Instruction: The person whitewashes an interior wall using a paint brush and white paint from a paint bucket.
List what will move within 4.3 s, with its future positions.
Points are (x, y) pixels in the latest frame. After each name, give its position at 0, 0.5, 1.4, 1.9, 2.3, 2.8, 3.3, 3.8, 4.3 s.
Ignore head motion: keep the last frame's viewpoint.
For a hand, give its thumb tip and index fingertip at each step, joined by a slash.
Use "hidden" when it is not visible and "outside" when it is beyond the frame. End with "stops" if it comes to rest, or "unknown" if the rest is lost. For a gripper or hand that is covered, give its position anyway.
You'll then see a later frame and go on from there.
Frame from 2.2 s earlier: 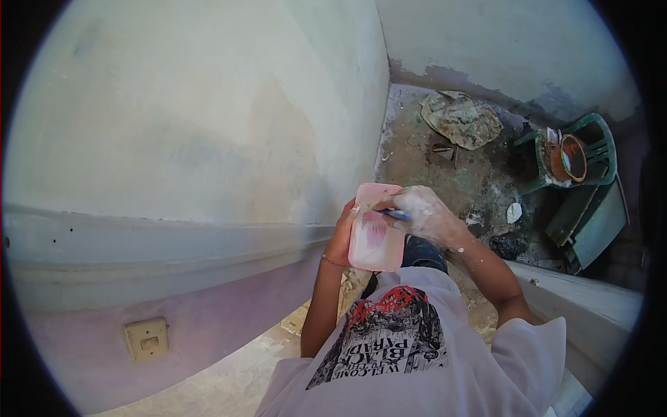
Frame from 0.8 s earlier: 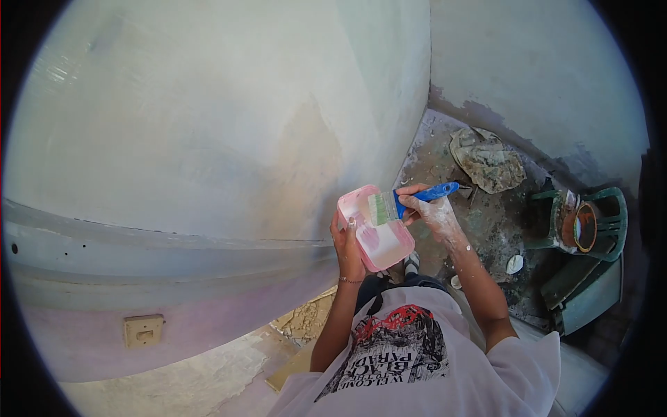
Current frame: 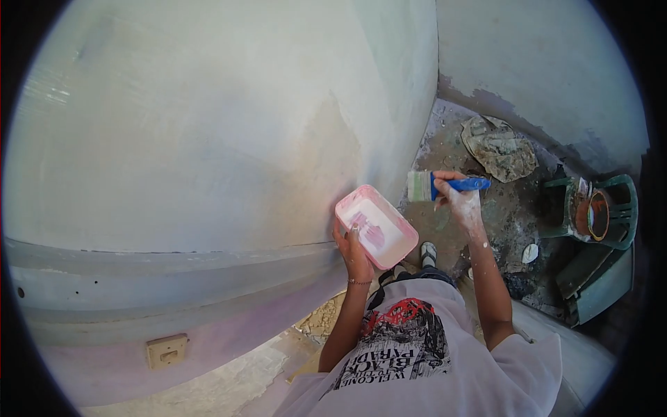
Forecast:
pink plastic paint container: (375, 226) (381, 235) (378, 250) (375, 256) (376, 258) (377, 264) (374, 265) stops
blue-handled paint brush: (437, 186) (378, 102) (394, 153) (393, 53) (401, 168) (394, 91) (392, 113) (407, 194) (398, 147)
left hand: (356, 225)/(340, 215) (362, 233)/(347, 223) (354, 252)/(343, 231) (348, 257)/(341, 238) (345, 261)/(345, 243) (347, 267)/(348, 246) (345, 273)/(340, 252) stops
right hand: (438, 180)/(436, 176) (384, 94)/(377, 93) (398, 150)/(393, 147) (405, 50)/(393, 50) (398, 156)/(394, 160) (403, 87)/(394, 85) (391, 104)/(385, 106) (402, 184)/(399, 186) (403, 146)/(397, 145)

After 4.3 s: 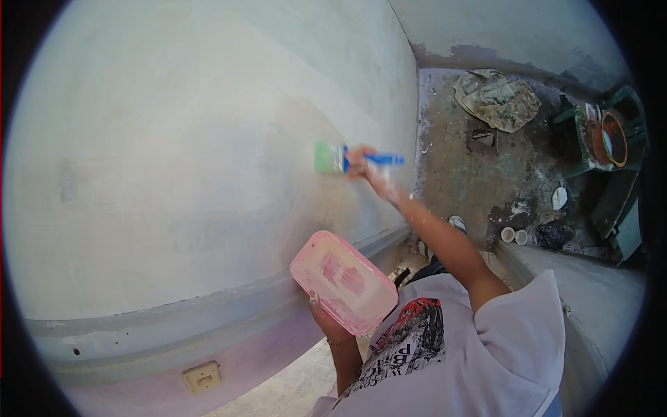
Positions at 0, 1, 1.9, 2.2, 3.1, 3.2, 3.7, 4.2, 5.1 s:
pink plastic paint container: (344, 281) (342, 282) (342, 283) (341, 285) (338, 290) (338, 289) (341, 286) (359, 265) (372, 231)
blue-handled paint brush: (348, 158) (369, 192) (359, 170) (392, 208) (386, 199) (376, 200) (383, 203) (409, 210) (440, 233)
left hand: (313, 293)/(316, 274) (311, 295)/(315, 278) (312, 292)/(317, 277) (308, 295)/(314, 283) (314, 301)/(309, 293) (309, 298)/(310, 289) (311, 297)/(313, 284) (335, 269)/(330, 250) (364, 259)/(340, 228)
right hand: (352, 156)/(348, 156) (366, 188)/(365, 188) (366, 171)/(360, 170) (386, 206)/(383, 205) (386, 197)/(384, 196) (375, 201)/(373, 201) (379, 203)/(377, 203) (410, 211)/(405, 207) (451, 235)/(442, 212)

